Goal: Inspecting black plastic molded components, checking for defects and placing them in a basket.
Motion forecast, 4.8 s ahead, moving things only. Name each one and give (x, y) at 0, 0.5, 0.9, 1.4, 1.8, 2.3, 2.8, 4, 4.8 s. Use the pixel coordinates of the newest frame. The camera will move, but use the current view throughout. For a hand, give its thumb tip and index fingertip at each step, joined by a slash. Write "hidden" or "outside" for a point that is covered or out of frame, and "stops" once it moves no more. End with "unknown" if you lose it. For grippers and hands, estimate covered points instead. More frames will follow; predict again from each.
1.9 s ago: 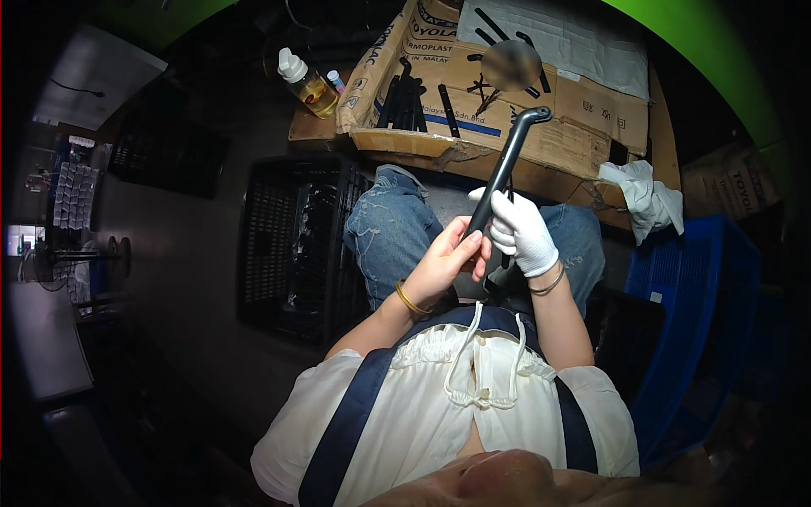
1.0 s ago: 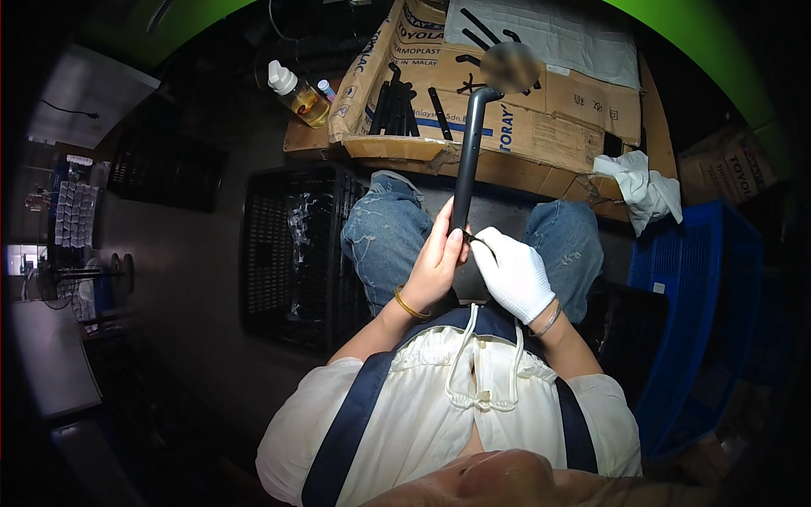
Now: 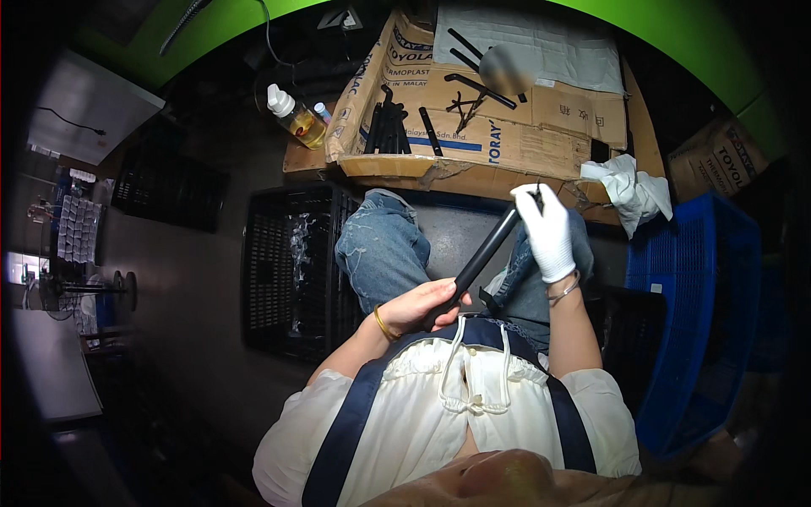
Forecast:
black plastic molded handle: (479, 262) (448, 247) (451, 249) (446, 239) (444, 244) (431, 239) (430, 243) (394, 267) (322, 308)
small trimming knife: (537, 199) (473, 254) (472, 254) (486, 231) (460, 233) (436, 259) (441, 258) hidden hidden
left hand: (456, 281)/(472, 295) (448, 249)/(459, 243) (451, 249)/(461, 249) (445, 238)/(453, 233) (436, 240)/(457, 231) (428, 261)/(428, 255) (433, 263)/(430, 258) (329, 205)/(357, 199) (328, 314)/(324, 320)
right hand: (515, 199)/(516, 194) (475, 257)/(471, 253) (469, 258)/(469, 254) (475, 234)/(476, 218) (452, 242)/(450, 229) (443, 284)/(439, 266) (443, 280)/(439, 275) (429, 318)/(445, 311) (461, 261)/(461, 260)

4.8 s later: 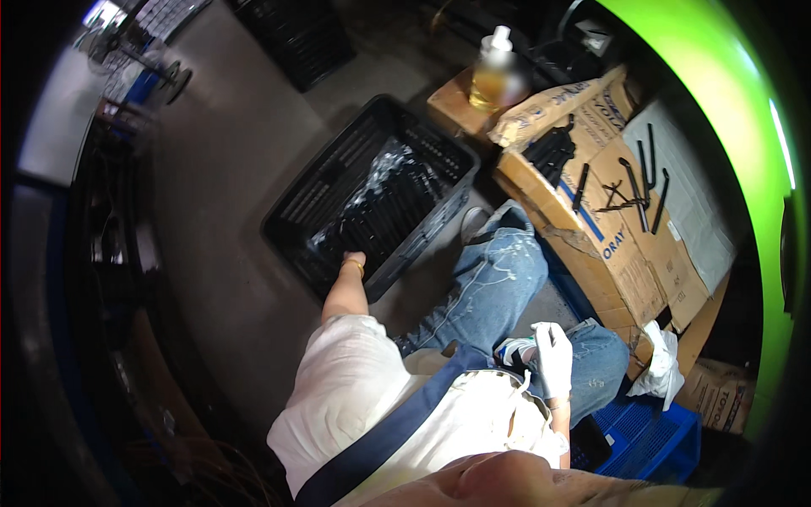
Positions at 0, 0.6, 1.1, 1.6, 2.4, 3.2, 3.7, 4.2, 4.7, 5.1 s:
black plastic molded handle: (580, 188) (575, 193) (601, 196) (604, 255) (600, 289) (598, 300) (591, 299) (607, 309) (595, 311) (599, 322)
small trimming knife: hidden (624, 360) (623, 362) (598, 321) (586, 329) (582, 342) (574, 334) (600, 331) (597, 344) (573, 346)
left hand: (357, 251)/(348, 252) (572, 197)/(576, 199) (599, 190)/(606, 187) (620, 225)/(620, 211) (584, 307)/(592, 306) (574, 330)/(586, 302) (572, 330)/(582, 297) (577, 336)/(586, 308) (571, 308)/(582, 304) (571, 311)/(583, 319)
right hand: (543, 331)/(540, 328) (620, 361)/(622, 351) (618, 359)/(619, 350) (585, 318)/(583, 311) (584, 342)/(578, 341) (581, 348)/(575, 350) (570, 342)/(566, 345) (588, 320)/(592, 317) (593, 355)/(593, 340) (573, 355)/(570, 354)

